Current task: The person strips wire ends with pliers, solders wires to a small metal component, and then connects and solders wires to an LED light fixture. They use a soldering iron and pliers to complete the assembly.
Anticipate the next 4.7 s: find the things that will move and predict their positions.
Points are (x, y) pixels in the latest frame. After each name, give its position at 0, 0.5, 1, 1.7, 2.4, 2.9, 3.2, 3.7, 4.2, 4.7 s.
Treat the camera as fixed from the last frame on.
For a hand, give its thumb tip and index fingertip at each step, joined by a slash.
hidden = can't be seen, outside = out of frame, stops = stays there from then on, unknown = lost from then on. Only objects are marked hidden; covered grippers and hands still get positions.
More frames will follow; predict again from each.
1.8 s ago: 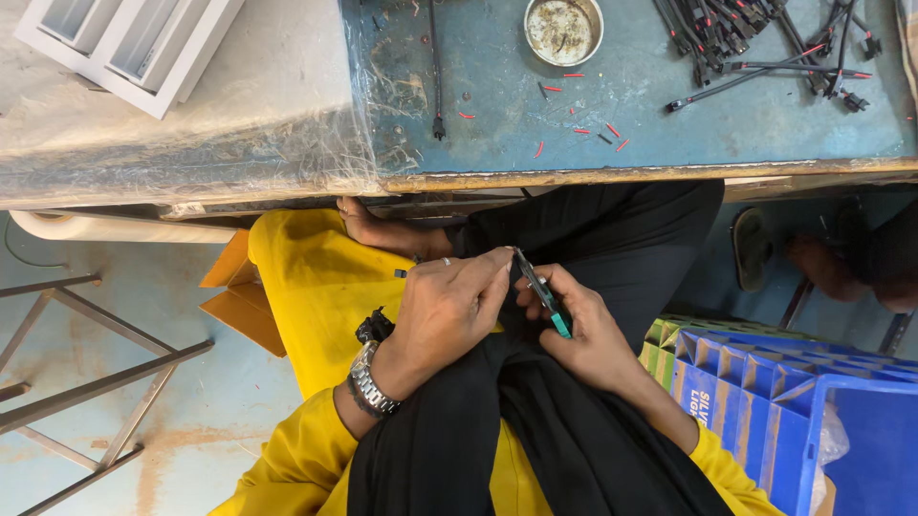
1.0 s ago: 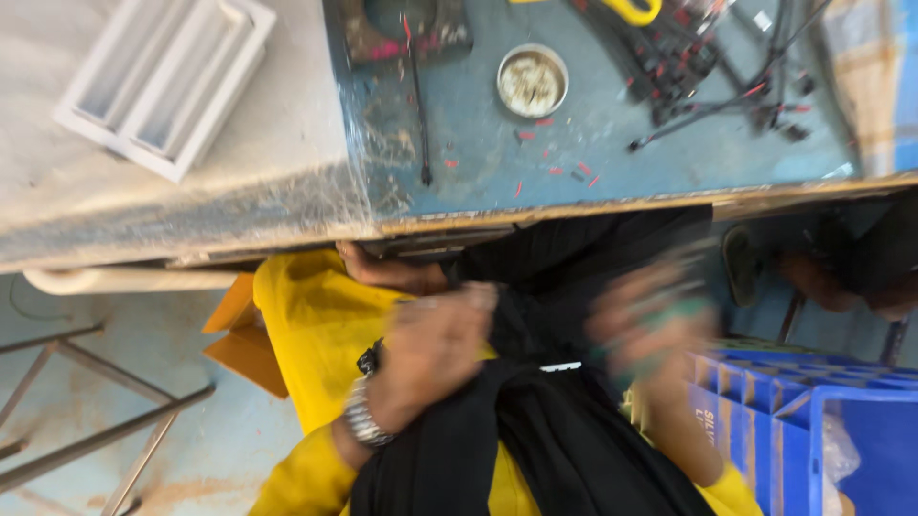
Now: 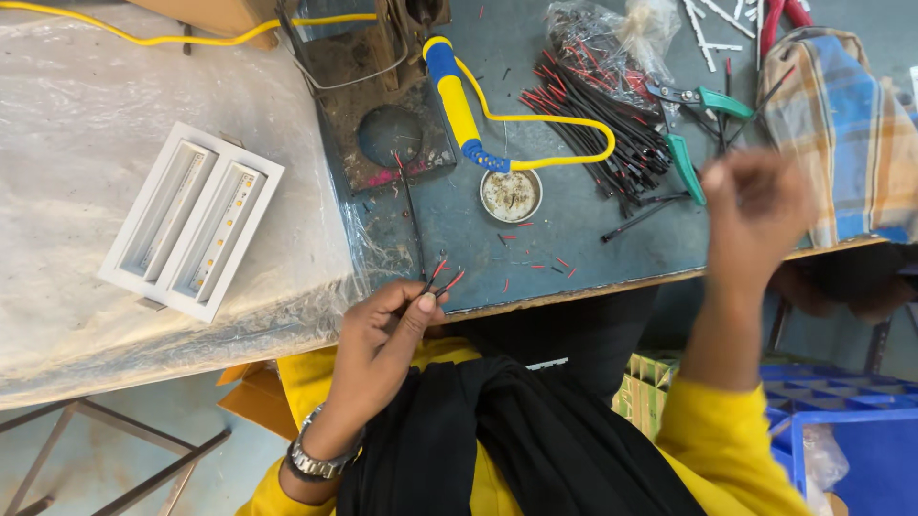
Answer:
black cable with red wire ends: (427, 291) (419, 286) (435, 303) (440, 303) (445, 302) (443, 302) (407, 300) (367, 320) (402, 327) (405, 314)
small round metal flux tin: (511, 193) (509, 193) (497, 252) (492, 271) (494, 277) (505, 264) (536, 285) (516, 258) (477, 288) (473, 287)
left hand: (427, 301)/(440, 302) (414, 296)/(427, 293) (434, 302)/(442, 320) (441, 299)/(439, 323) (445, 299)/(443, 321) (444, 299)/(440, 324) (395, 296)/(402, 323) (362, 320)/(369, 343) (414, 322)/(398, 338) (423, 307)/(396, 329)
right hand: (699, 166)/(718, 167) (515, 236)/(516, 160) (490, 294)/(527, 227) (486, 297)/(534, 266) (489, 303)/(544, 275) (500, 291)/(557, 257) (531, 338)/(542, 262) (520, 297)/(527, 216) (475, 328)/(513, 260) (473, 322)/(510, 267)

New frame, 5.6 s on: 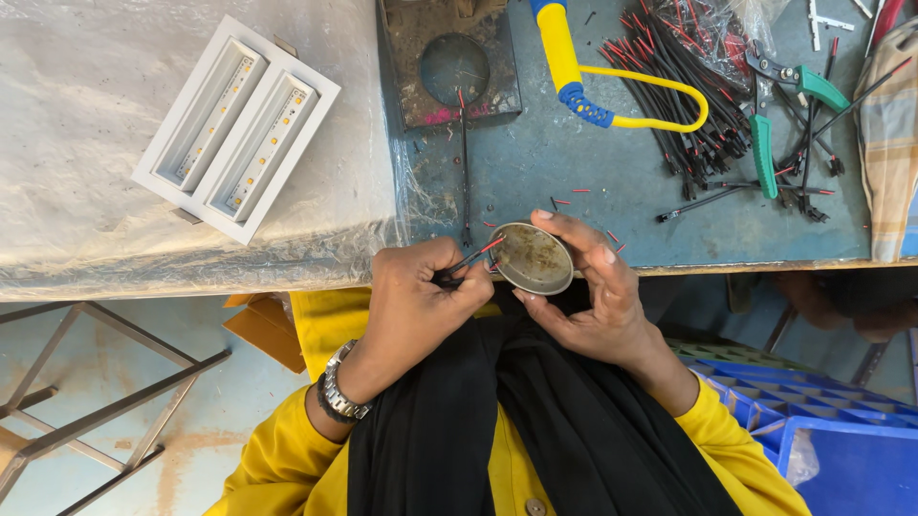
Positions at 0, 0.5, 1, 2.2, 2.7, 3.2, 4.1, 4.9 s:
black cable with red wire ends: (459, 269) (453, 268) (460, 268) (445, 264) (451, 261) (444, 256) (436, 244) (457, 273)
small round metal flux tin: (532, 258) (536, 255) (533, 259) (528, 253) (533, 251) (537, 243) (528, 192) (528, 192)
left hand: (483, 264)/(449, 282) (478, 268)/(447, 287) (484, 266)/(446, 284) (472, 266)/(443, 285) (478, 263)/(443, 283) (470, 259)/(435, 286) (435, 240)/(443, 269) (461, 271)/(463, 271)
right hand: (523, 290)/(593, 246) (524, 288)/(606, 238) (523, 292)/(602, 244) (518, 293)/(598, 232) (521, 291)/(608, 231) (524, 281)/(608, 217) (547, 206)/(611, 107) (552, 222)/(598, 132)

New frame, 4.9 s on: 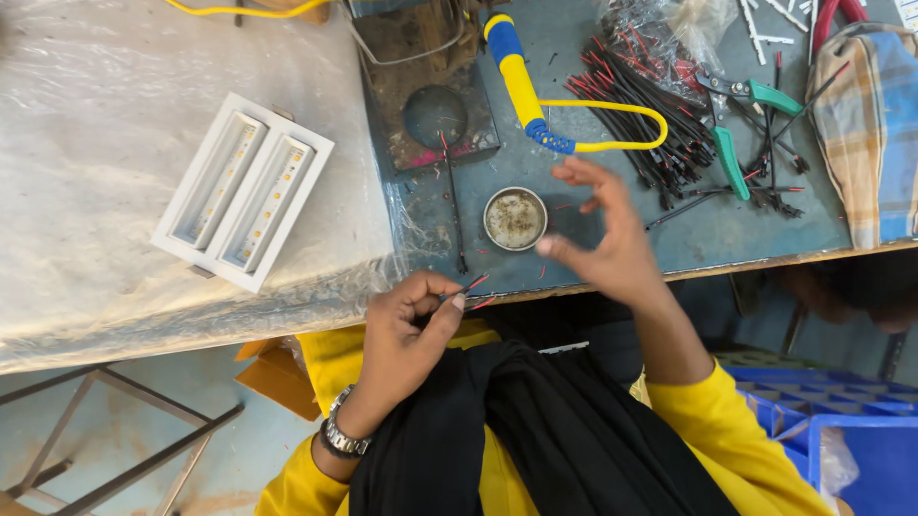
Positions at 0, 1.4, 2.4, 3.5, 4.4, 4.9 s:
black cable with red wire ends: (455, 300) (476, 295) (481, 290) (370, 301) (446, 271) (503, 245)
small round metal flux tin: (515, 218) (546, 251) (546, 263) (509, 223) stops
yellow and blue soldering iron: (515, 75) (515, 75) (515, 75) (519, 73) (744, 208) (692, 219)
left hand: (459, 297)/(460, 297) (481, 287)/(472, 302) (483, 285)/(475, 300) (375, 305)/(373, 304) (460, 273)/(455, 278) (518, 253)/(506, 253)
right hand: (540, 243)/(570, 157) (533, 283)/(610, 237) (537, 291)/(604, 264) (482, 57)/outside (778, 192)/(738, 197) (721, 202)/(685, 209)

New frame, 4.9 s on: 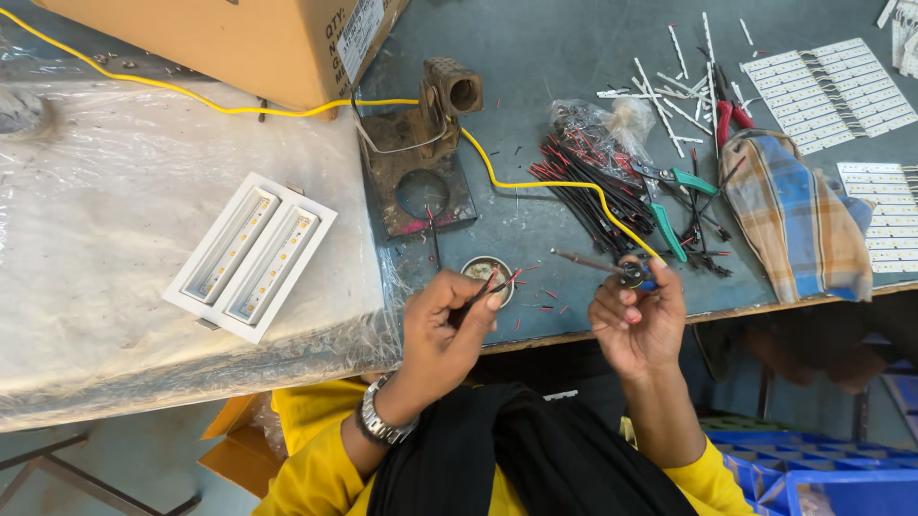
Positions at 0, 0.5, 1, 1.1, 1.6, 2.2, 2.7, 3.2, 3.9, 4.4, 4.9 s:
yellow and blue soldering iron: (637, 274) (633, 281) (635, 282) (636, 283) (633, 283) (655, 288) (655, 288) (659, 287) (654, 291) (652, 291) (664, 285)
left hand: (495, 300)/(484, 301) (503, 293)/(492, 302) (505, 291)/(493, 302) (504, 290)/(492, 300) (503, 290)/(494, 300) (489, 290)/(482, 289) (489, 290)/(479, 289) (489, 290)/(479, 289) (489, 284)/(481, 290) (491, 283)/(482, 291) (480, 276)/(479, 278)
right hand: (659, 260)/(630, 266) (646, 265)/(620, 266) (645, 265)/(619, 267) (645, 266)/(619, 267) (643, 266)/(618, 267) (671, 274)/(642, 268) (668, 274)/(636, 270) (674, 275)/(643, 268) (668, 277)/(636, 270) (667, 276)/(634, 269) (680, 276)/(645, 266)

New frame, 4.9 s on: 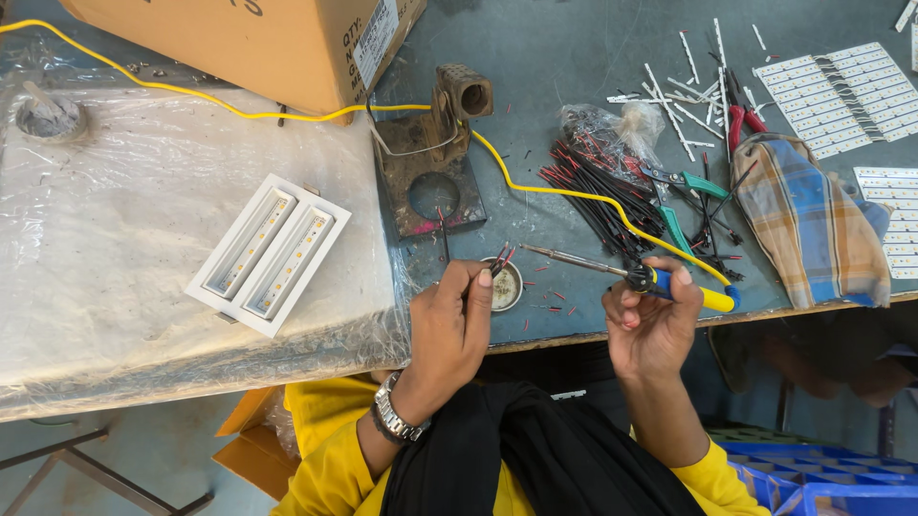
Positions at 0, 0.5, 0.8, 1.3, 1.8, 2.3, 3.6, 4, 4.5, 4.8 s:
black cable with red wire ends: (489, 274) (486, 275) (487, 274) (488, 276) (487, 278) (484, 275) (409, 304) (421, 309) (447, 326) (458, 321)
yellow and blue soldering iron: (671, 285) (662, 287) (661, 288) (659, 286) (659, 285) (674, 259) (554, 119) (548, 143) stops
left hand: (488, 274)/(487, 275) (492, 279)/(483, 271) (494, 279)/(486, 272) (497, 278)/(486, 275) (497, 280)/(487, 277) (489, 278)/(482, 272) (413, 310)/(426, 303) (437, 306)/(437, 315) (468, 321)/(464, 314) (474, 320)/(470, 317)
right hand: (688, 276)/(653, 266) (678, 276)/(646, 268) (678, 276)/(644, 268) (674, 275)/(642, 268) (674, 274)/(642, 267) (689, 248)/(654, 238) (510, 104)/(515, 81) (501, 217)/(486, 199) (494, 307)/(501, 304) (662, 242)/(696, 192)

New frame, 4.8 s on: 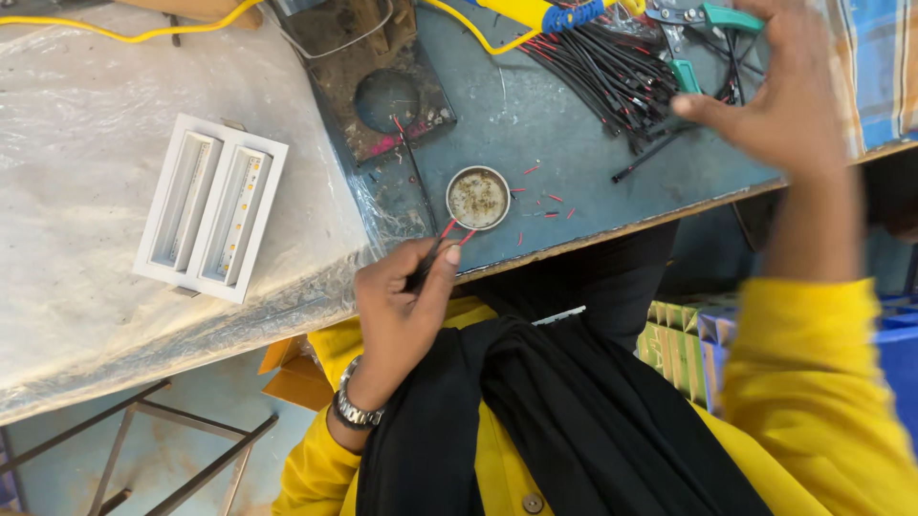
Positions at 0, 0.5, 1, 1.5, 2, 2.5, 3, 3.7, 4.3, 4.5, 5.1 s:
green-handled wire stripper pliers: (688, 36) (688, 36) (623, 150) (548, 283) (538, 279) (536, 280) (538, 279) (455, 320) (403, 318) (407, 316) (420, 312)
black cable with red wire ends: (433, 255) (458, 245) (445, 256) (448, 272) (448, 262) (449, 263) (451, 261) (362, 323) (322, 342) (339, 330) (351, 324)
left hand: (451, 250)/(447, 247) (488, 238)/(484, 226) (478, 248)/(480, 238) (481, 272)/(490, 265) (481, 263)/(487, 263) (482, 263)/(489, 260) (482, 262)/(492, 264) (395, 318)/(404, 321) (326, 332)/(331, 326) (341, 328)/(352, 317) (352, 320)/(371, 311)
right hand: (674, 110)/(719, 31) (697, 121)/outside unknown

